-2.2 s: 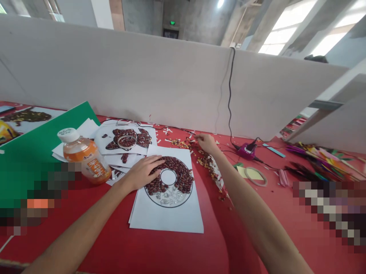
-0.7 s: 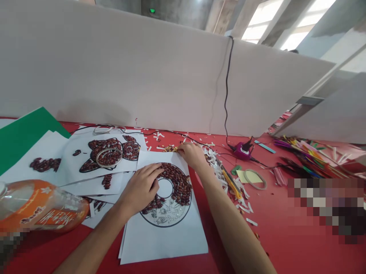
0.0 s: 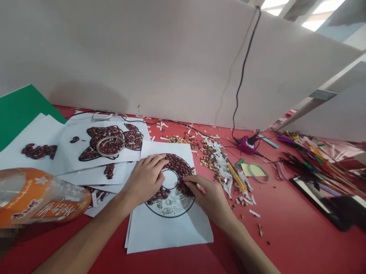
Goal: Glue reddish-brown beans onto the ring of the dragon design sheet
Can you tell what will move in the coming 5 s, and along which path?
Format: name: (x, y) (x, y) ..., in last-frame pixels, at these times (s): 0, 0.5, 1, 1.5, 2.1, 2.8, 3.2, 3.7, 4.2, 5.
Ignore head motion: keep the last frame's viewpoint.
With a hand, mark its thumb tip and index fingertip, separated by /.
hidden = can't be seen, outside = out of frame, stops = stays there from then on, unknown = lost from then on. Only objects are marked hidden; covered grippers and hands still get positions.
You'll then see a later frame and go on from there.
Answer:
reddish-brown bean: (183, 180) (171, 189) (171, 189) (173, 187) (170, 190) (170, 190) (170, 190) (170, 190) (170, 190) hidden
reddish-brown bean: hidden hidden hidden hidden hidden hidden hidden (208, 151) (187, 178) (173, 188)
right hand: (188, 182)/(182, 181) (175, 187)/(172, 189) (175, 188)/(171, 188) (177, 186)/(173, 186) (180, 190)/(170, 191) (218, 161)/(211, 157) (216, 152)/(212, 153) (211, 151)/(211, 154) (193, 179)/(188, 178) (177, 188)/(174, 191)

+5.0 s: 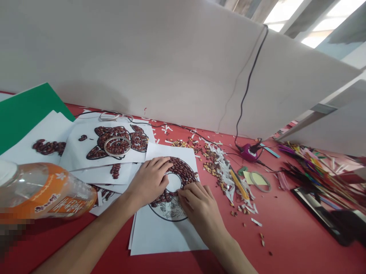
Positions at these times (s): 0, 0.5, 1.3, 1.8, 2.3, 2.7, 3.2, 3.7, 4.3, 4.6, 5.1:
reddish-brown bean: hidden hidden hidden (207, 156) (203, 164) (177, 199) (174, 199) stops
right hand: (182, 192)/(178, 195) (193, 199)/(176, 194) (222, 162)/(215, 160) (212, 159)/(209, 159) (208, 167)/(202, 164) (181, 198)/(179, 203) (177, 199)/(175, 201) (176, 198)/(175, 201) (180, 197)/(177, 202) (177, 195)/(174, 199) (177, 198)/(175, 201)

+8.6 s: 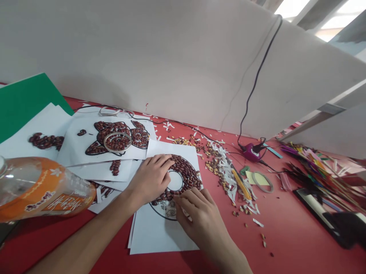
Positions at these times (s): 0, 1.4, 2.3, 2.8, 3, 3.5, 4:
reddish-brown bean: hidden (209, 154) (177, 195) (175, 194) (177, 194) (175, 197) hidden
right hand: (180, 200)/(175, 203) (215, 158)/(209, 157) (182, 196)/(177, 196) (180, 196)/(175, 193) (188, 200)/(176, 193) (189, 201)/(175, 196) (226, 160)/(218, 158)

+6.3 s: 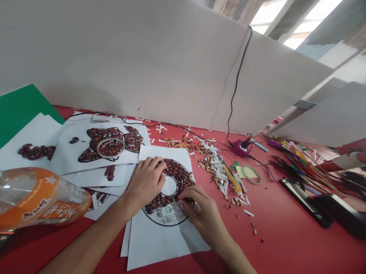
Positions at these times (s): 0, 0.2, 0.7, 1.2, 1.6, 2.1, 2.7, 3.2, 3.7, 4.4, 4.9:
reddish-brown bean: hidden hidden hidden hidden hidden (203, 161) (183, 200) (179, 200) (180, 202) hidden hidden
right hand: (182, 199)/(180, 200) (179, 199)/(176, 201) (183, 202)/(175, 201) (205, 180)/(191, 180) (205, 162)/(202, 164) (208, 163)/(203, 164) (187, 201)/(184, 203) (184, 202)/(180, 207) (183, 208)/(177, 205) (207, 157)/(204, 160) (202, 159)/(199, 158)

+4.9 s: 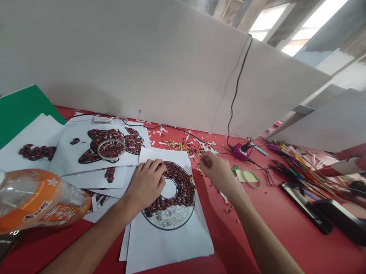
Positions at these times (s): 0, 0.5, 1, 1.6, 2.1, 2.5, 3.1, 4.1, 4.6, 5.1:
white sheet with dragon ring design: (168, 205) (168, 205) (166, 198) stops
reddish-brown bean: (200, 160) (179, 181) (180, 187) (153, 207) (153, 206) (151, 206) hidden hidden hidden hidden
reddish-brown bean: hidden hidden hidden hidden hidden hidden hidden (196, 150) (161, 203) (155, 205)
left hand: (162, 174)/(167, 172) (162, 174)/(167, 171) (159, 169)/(164, 165) stops
right hand: (202, 162)/(199, 161) (185, 183)/(179, 182) (183, 189)/(180, 188) (156, 205)/(154, 210) (156, 201)/(154, 207) (155, 217)/(152, 207) (148, 225)/(153, 211) (198, 149)/(197, 150) (163, 204)/(162, 210) (160, 204)/(160, 211)

